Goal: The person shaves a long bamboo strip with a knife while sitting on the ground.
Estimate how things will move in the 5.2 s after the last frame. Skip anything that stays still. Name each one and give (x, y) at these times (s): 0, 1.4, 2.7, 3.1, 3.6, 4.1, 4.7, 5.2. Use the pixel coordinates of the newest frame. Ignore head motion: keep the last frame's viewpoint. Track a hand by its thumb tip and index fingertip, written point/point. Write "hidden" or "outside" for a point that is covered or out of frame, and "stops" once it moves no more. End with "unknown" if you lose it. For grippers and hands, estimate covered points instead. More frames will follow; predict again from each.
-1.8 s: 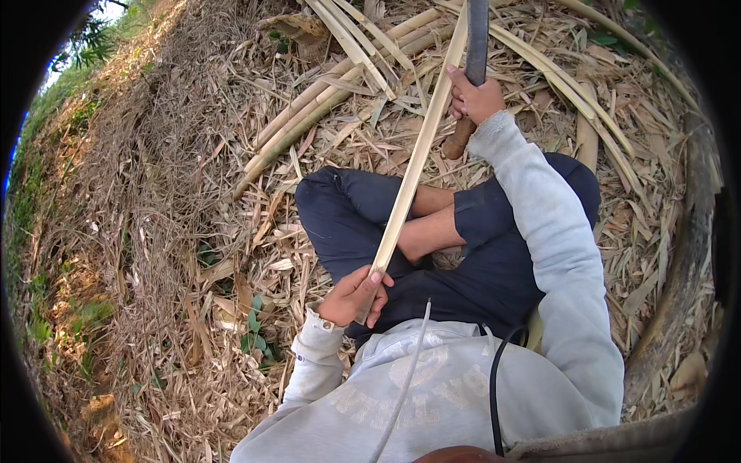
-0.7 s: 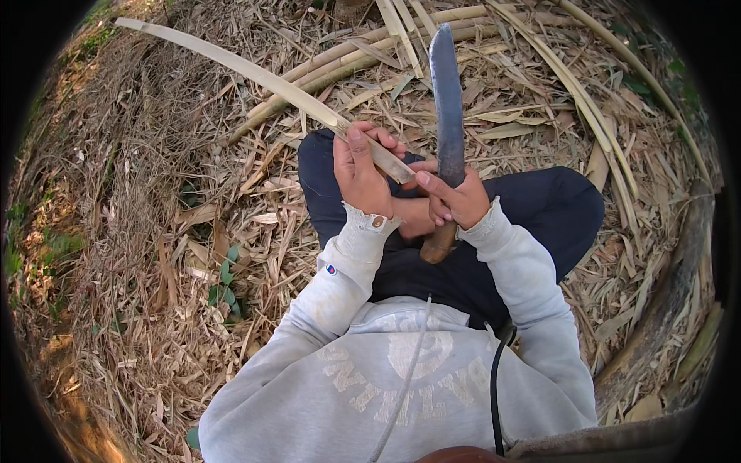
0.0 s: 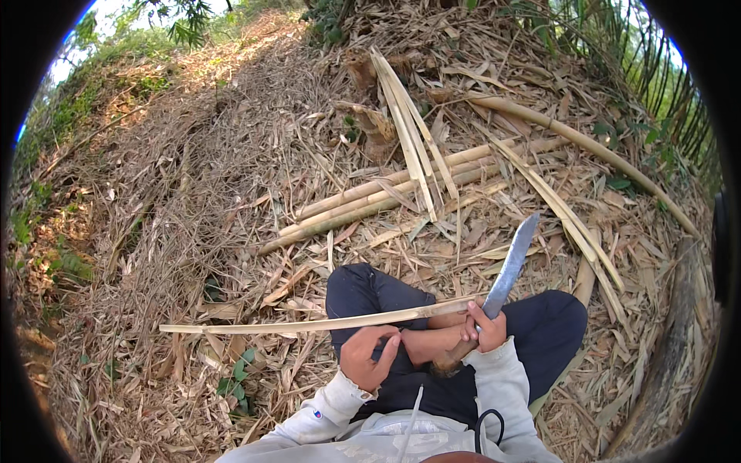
long pale bamboo strip: (324, 324) (402, 284) (401, 295) stops
large knife with wooden handle: (499, 292) (466, 218) (398, 296) (409, 265) (394, 279) (426, 226) (392, 291) (418, 241)
left hand: (397, 338)/(393, 329) (410, 281)/(392, 295) (397, 309)/(399, 328) (399, 309)/(402, 325) (398, 303)/(406, 314) (396, 310)/(406, 321) (403, 303)/(406, 318) (396, 306)/(401, 326)
right hand: (473, 303)/(470, 311) (460, 241)/(455, 250) (423, 298)/(442, 287) (427, 283)/(450, 279) (416, 301)/(433, 288) (443, 250)/(456, 259) (419, 303)/(436, 285) (439, 258)/(451, 259)

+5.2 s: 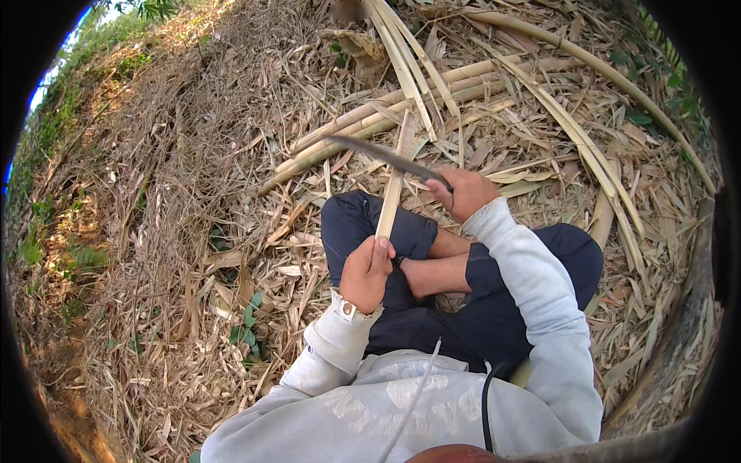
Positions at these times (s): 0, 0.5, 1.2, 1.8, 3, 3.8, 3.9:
long pale bamboo strip: (386, 226) (374, 229) (340, 227) (340, 211) (361, 218) (375, 222) (372, 226)
large knife with wooden handle: (405, 164) (445, 157) (490, 200) (476, 185) (370, 170) (358, 178) (352, 202)
left hand: (382, 239)/(390, 260) (373, 239)/(386, 252) (341, 233)/(353, 248) (337, 213)/(355, 228) (364, 227)/(368, 249) (373, 230)/(381, 253) (372, 232)/(380, 255)
right hand: (429, 182)/(445, 183) (441, 174)/(461, 181) (474, 215)/(468, 212) (468, 234)/(473, 235) (436, 200)/(481, 191) (424, 203)/(473, 194) (422, 210)/(471, 197)

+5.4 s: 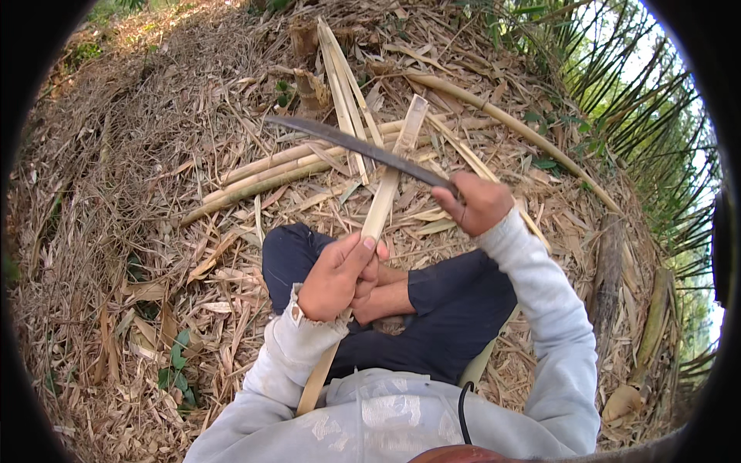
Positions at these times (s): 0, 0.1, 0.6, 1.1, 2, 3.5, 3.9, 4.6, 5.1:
long pale bamboo strip: (372, 230) (370, 241) (374, 236) (370, 231) (364, 232) (387, 236) (374, 240) (379, 235) (372, 236)
large knife with wooden handle: (382, 157) (359, 225) (365, 208) (386, 166) (469, 141) (355, 218) (355, 217) (417, 147) (411, 157)
left hand: (373, 230)/(386, 249) (374, 235)/(386, 254) (373, 243)/(384, 260) (366, 244)/(378, 259) (366, 240)/(376, 254) (397, 248)/(396, 256) (385, 239)/(385, 259) (384, 244)/(379, 260) (385, 245)/(380, 258)
right hand: (427, 200)/(458, 194) (425, 216)/(457, 203) (425, 226)/(461, 217) (429, 213)/(463, 209) (491, 189)/(479, 217) (423, 241)/(449, 243) (437, 215)/(461, 227) (448, 198)/(473, 211) (456, 192)/(481, 202)

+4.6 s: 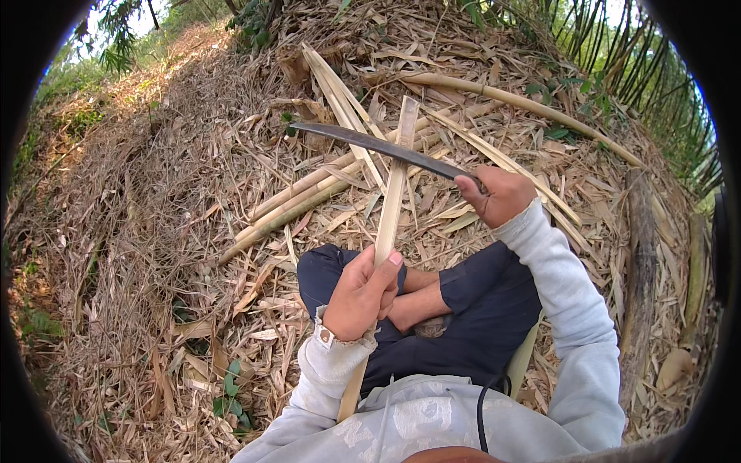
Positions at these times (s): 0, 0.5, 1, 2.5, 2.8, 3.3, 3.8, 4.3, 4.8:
long pale bamboo strip: (384, 247) (378, 250) (380, 241) (407, 226) (418, 222) (421, 206) (427, 180) (429, 182) (442, 185)
large knife with wooden handle: (405, 155) (404, 165) (492, 109) (451, 173) (472, 163) (372, 257) (398, 210) (476, 99) (402, 231)
left hand: (390, 255)/(390, 270) (391, 255)/(390, 268) (381, 247)/(382, 266) (370, 182)/(412, 205) (404, 216)/(420, 220) (402, 240)/(418, 265) (398, 240)/(413, 270) (397, 245)/(411, 276) (404, 249)/(418, 280)
right hand: (445, 197)/(476, 203) (453, 188)/(483, 192) (502, 142)/(499, 173) (446, 195)/(453, 213) (476, 189)/(468, 211) (435, 277)/(459, 246) (468, 220)/(497, 206) (501, 179)/(528, 180) (471, 248)/(509, 227)

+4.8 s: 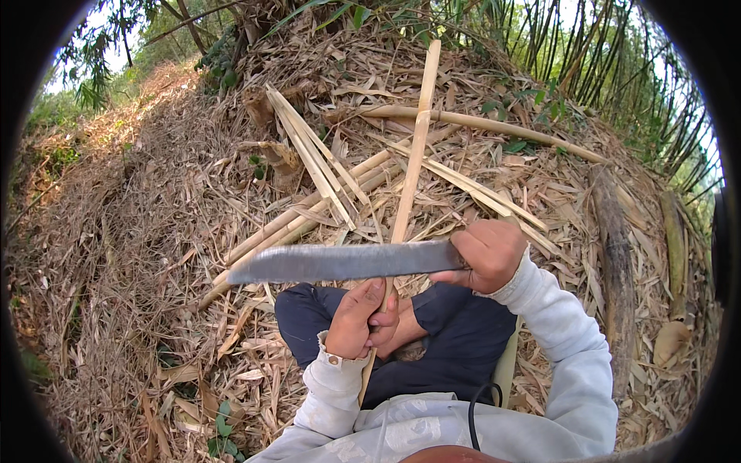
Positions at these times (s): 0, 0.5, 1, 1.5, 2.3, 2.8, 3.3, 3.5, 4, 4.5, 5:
long pale bamboo strip: (404, 214) (404, 216) (402, 222) (389, 216) (349, 235) (362, 229) (375, 227) (357, 217) (384, 174) (464, 146) (459, 112)
large knife with wooden handle: (370, 260) (429, 129) (404, 164) (517, 64) (337, 214) (397, 133) (388, 197) (501, 103) (479, 216) (481, 214) (494, 221)
left hand: (374, 276)/(390, 304) (377, 275)/(391, 302) (371, 281)/(382, 309) (362, 280)/(375, 306) (330, 271)/(345, 310) (342, 271)/(359, 312) (331, 273)/(362, 320) (330, 268)/(351, 314) (370, 206)/(371, 239) (456, 211)/(449, 230) (468, 235)/(459, 252)
right hand: (437, 269)/(471, 245) (470, 190)/(498, 190) (470, 171)/(496, 164) (527, 107)/(532, 131) (400, 246)/(437, 232) (445, 186)/(478, 181) (449, 209)/(481, 191) (502, 145)/(519, 170) (486, 241)/(505, 248) (488, 239)/(505, 245) (494, 236)/(508, 246)

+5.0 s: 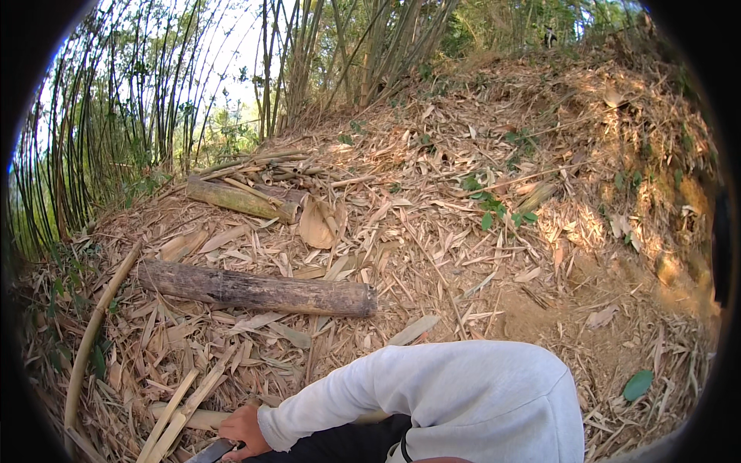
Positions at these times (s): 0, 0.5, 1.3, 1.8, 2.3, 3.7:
long pale bamboo strip: (83, 446) (77, 429) (119, 438) outside outside outside
large knife with wooden handle: (212, 453) (217, 445) (196, 447) (186, 452) outside outside
right hand: (232, 456)/(237, 438) (230, 454)/(235, 438) (229, 449)/(232, 432) (229, 449)/(228, 430) outside outside

